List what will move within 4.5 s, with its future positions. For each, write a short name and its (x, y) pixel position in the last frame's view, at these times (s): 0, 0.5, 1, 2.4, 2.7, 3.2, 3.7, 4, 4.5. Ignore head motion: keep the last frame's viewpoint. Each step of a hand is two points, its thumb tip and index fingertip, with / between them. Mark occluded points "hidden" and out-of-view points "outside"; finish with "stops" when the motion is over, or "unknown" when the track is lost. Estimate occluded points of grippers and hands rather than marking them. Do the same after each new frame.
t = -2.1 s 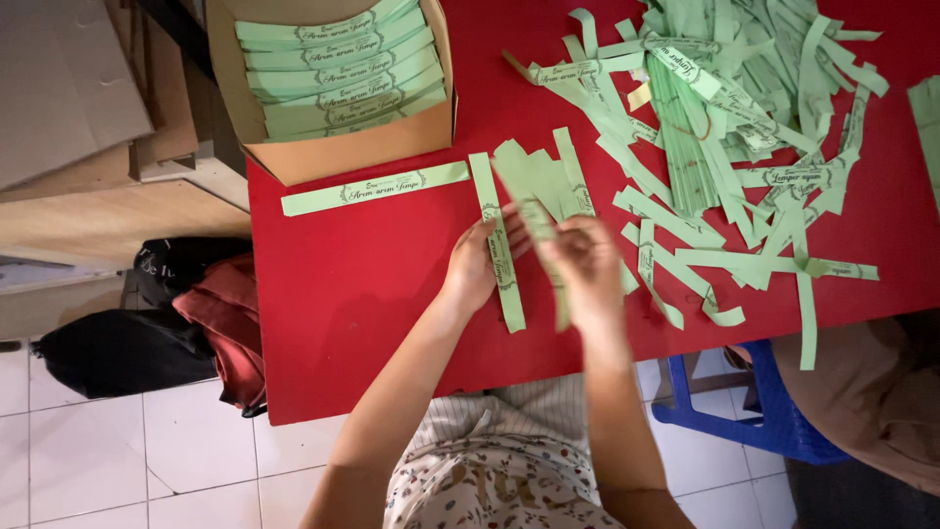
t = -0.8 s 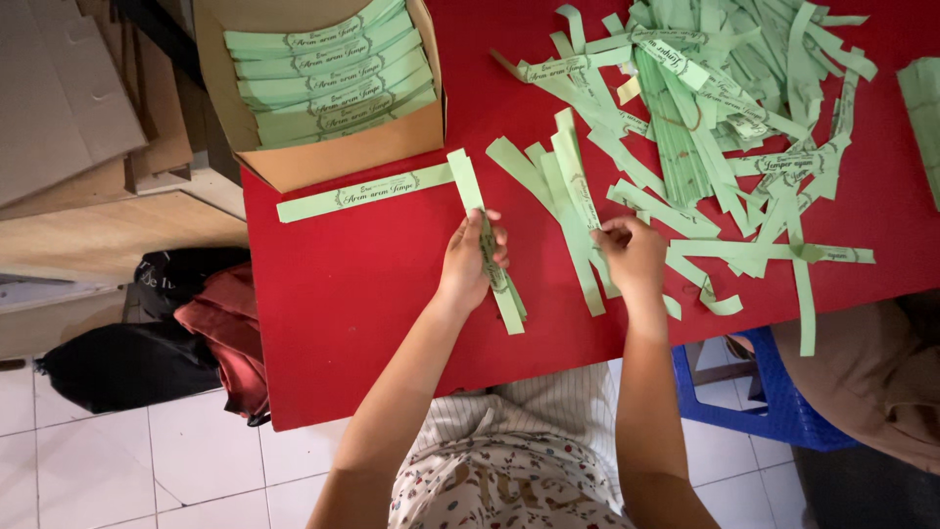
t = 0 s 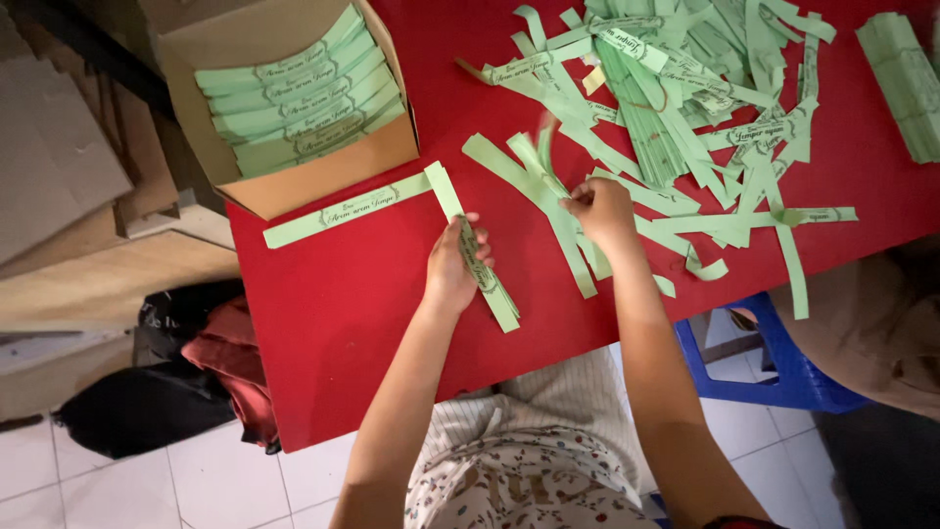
stack of green paper labels: (472, 247) (480, 252) (483, 258) (509, 238) (520, 240) (527, 240) (532, 243) (527, 241) (495, 230)
green printed paper label: (555, 173) (588, 160) hidden hidden hidden hidden hidden hidden hidden
left hand: (455, 222)/(474, 218) (462, 222)/(486, 216) (467, 219)/(498, 213) (483, 243)/(478, 220) (478, 247)/(490, 237) (485, 255)/(497, 237) (486, 256)/(498, 240) (485, 252)/(492, 239) (464, 216)/(466, 210)
right hand: (562, 203)/(572, 200) (609, 169)/(604, 164) (483, 263)/(477, 261) (574, 248)/(574, 243) (571, 246)/(571, 236) (597, 249)/(581, 225) (593, 254)/(576, 223) (581, 246)/(576, 237) (544, 277)/(542, 268)

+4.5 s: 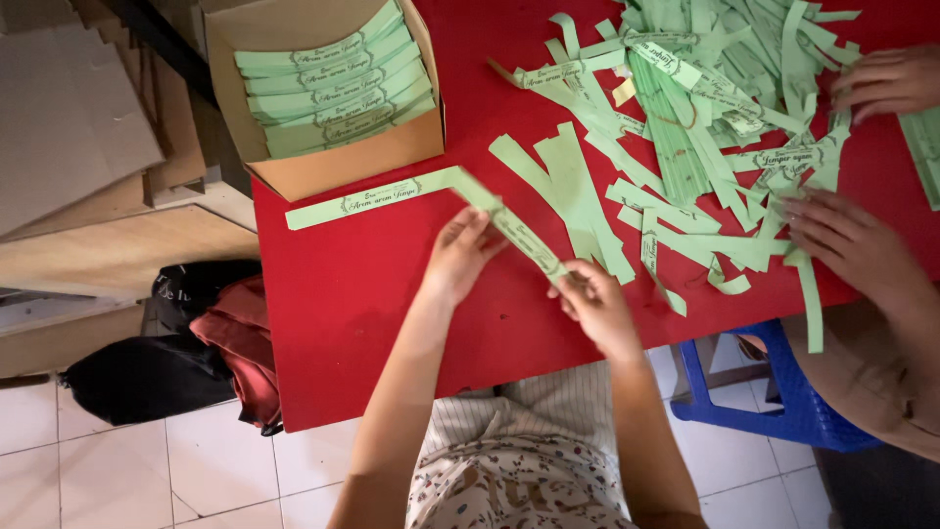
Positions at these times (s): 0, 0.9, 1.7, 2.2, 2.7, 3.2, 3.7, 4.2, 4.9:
stack of green paper labels: (517, 231) (483, 238) (486, 244) (491, 242) (491, 239) (488, 241) (490, 240) (492, 243) (476, 238)
small bunch of green printed labels: hidden (572, 203) (588, 190) (529, 234) (512, 222) (506, 225) (504, 228) (494, 221) (494, 221)
few green printed labels: hidden hidden hidden hidden (527, 194) (538, 200) (540, 214) (596, 187) (588, 207)
left hand: (488, 214)/(490, 208) (473, 218)/(491, 220) (477, 224)/(492, 223) (513, 223)/(517, 232) (515, 232)/(514, 235) (517, 231)/(509, 239) (522, 235)/(511, 242) (505, 225)/(499, 232) (479, 215)/(502, 224)
right hand: (561, 282)/(560, 273) (557, 221)/(595, 194) (604, 197)/(603, 185) (531, 233)/(531, 217) (526, 230)/(528, 227) (533, 231)/(530, 227) (538, 228)/(536, 219) (595, 219)/(587, 209) (602, 236)/(599, 227)

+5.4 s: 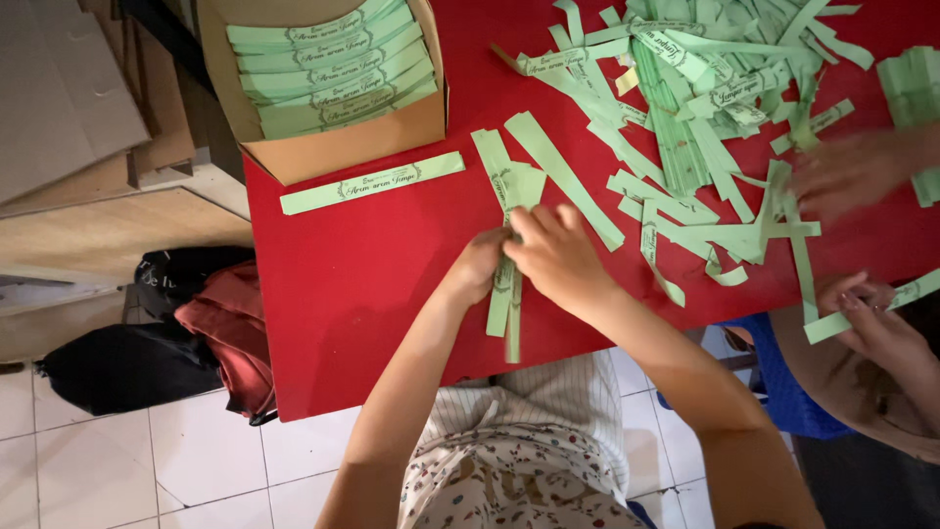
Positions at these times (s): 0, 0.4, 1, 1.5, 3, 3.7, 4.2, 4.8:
stack of green paper labels: (507, 257) (506, 256) (491, 241) (485, 236) (488, 241) (466, 258) (470, 252) (468, 243)
left hand: (507, 227)/(524, 235) (496, 214)/(516, 227) (483, 204)/(505, 217) (463, 201)/(487, 207) (475, 203)/(492, 200) (439, 191)/(446, 205) (410, 190)/(436, 194) (426, 192)/(434, 178)
right hand: (519, 250)/(512, 247) (505, 259)/(503, 243) (520, 265)/(539, 243) (497, 302)/(544, 271) (493, 305)/(496, 293) (484, 327)/(502, 309) (506, 304)/(505, 307) (520, 301)/(516, 305)

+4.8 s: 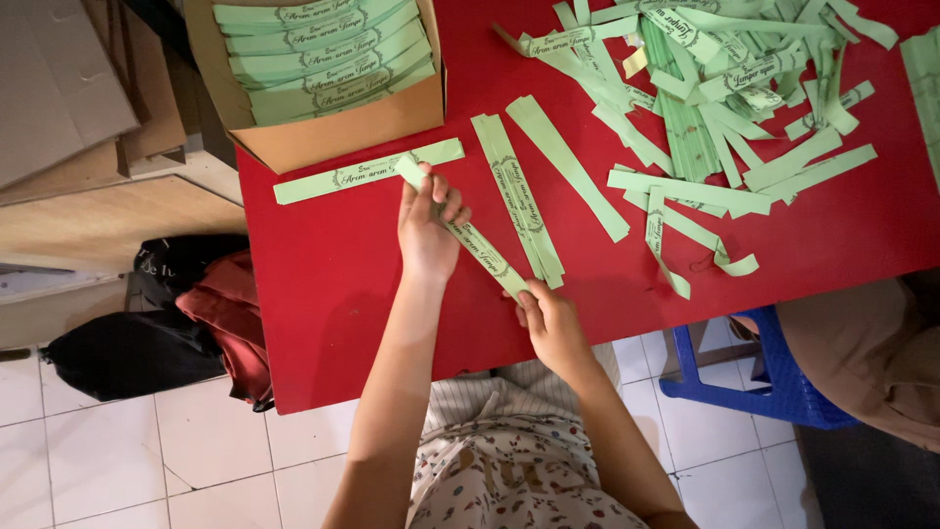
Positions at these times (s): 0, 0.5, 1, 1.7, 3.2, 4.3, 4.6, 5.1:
stack of green paper labels: (467, 235) (475, 207) (538, 170) (446, 209) (488, 229) (491, 233) (480, 217) (486, 224)
left hand: (424, 182)/(431, 167) (460, 189)/(467, 160) (472, 188)/(517, 184) (434, 183)/(456, 197) (493, 205)/(507, 211) (482, 189)/(509, 212) (471, 184)/(497, 203) (485, 193)/(501, 209)
right hand: (521, 294)/(517, 299) (515, 279)/(499, 283) (556, 219)/(534, 221) (515, 254)/(521, 245) (545, 225)/(523, 216) (503, 209)/(506, 189) (500, 281)/(521, 242) (504, 279)/(516, 252)

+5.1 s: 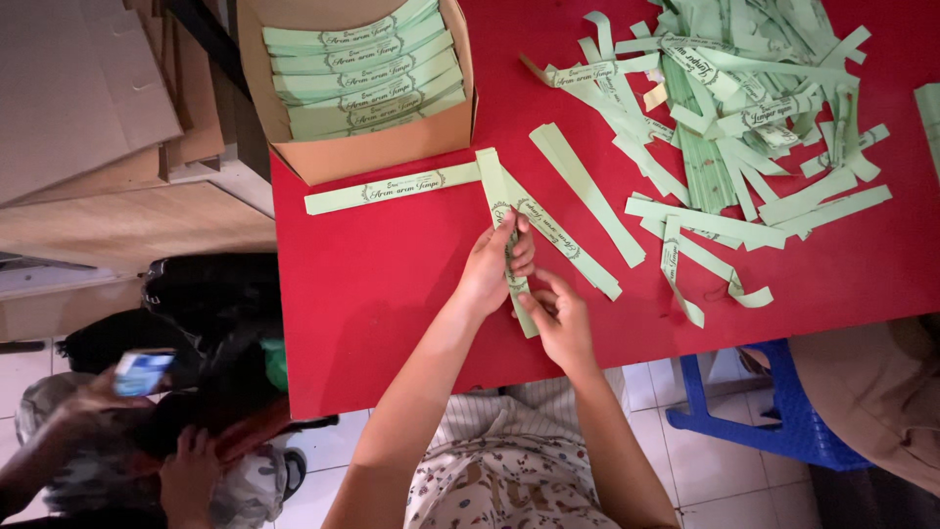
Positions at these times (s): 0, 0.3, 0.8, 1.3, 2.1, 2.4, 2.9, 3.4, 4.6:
stack of green paper labels: (508, 242) (508, 243) (487, 243) (488, 244) (506, 253) (514, 253) (509, 264) (506, 243) (501, 249)
small bunch of green printed labels: (549, 229) (549, 229) (556, 216) (578, 222) stops
few green printed labels: hidden hidden hidden (608, 208) (597, 233) (597, 389) (508, 283) hidden hidden
left hand: (510, 212)/(524, 229) (502, 208)/(517, 240) (488, 207)/(501, 223) (490, 208)/(501, 221) (513, 219)/(530, 232) (523, 221)/(537, 239) (525, 220)/(538, 240) (507, 215)/(523, 216) (438, 195)/(457, 194)
right hand: (522, 296)/(534, 271) (522, 297)/(531, 273) (570, 250)/(586, 243) (617, 239)/(618, 234) (668, 229)/(661, 224) (639, 328)/(626, 338) (538, 236)/(544, 236) (493, 323)/(532, 282) (556, 287)/(564, 275)

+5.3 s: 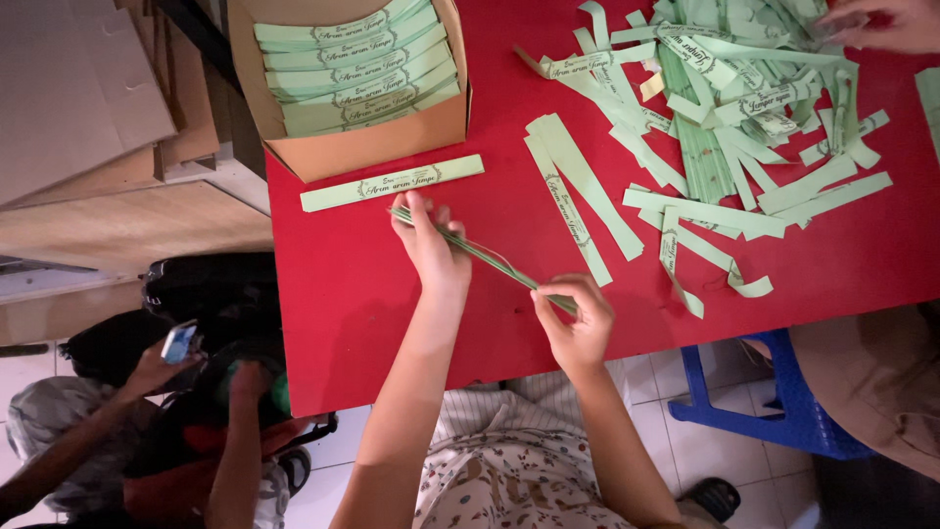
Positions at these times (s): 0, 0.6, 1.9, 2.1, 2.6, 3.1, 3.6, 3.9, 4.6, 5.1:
stack of green paper labels: (488, 259) (488, 252) (534, 250) (532, 268) (538, 272) (542, 279) (574, 201) (572, 208) (563, 204) (559, 204)
left hand: (411, 193)/(403, 196) (438, 189)/(457, 191) (505, 245)/(502, 224) (478, 262)/(488, 252) (486, 268)/(502, 248) (474, 272)/(481, 260) (526, 154)/(546, 156) (541, 155)/(563, 160) (579, 201)/(581, 207) (567, 203)/(570, 210)
right hand: (532, 290)/(538, 285) (534, 287)/(535, 278) (603, 281)/(603, 270) (612, 296)/(601, 279) (606, 313)/(584, 278) (607, 317)/(589, 284) (597, 265)/(604, 243) (590, 271)/(603, 249) stops

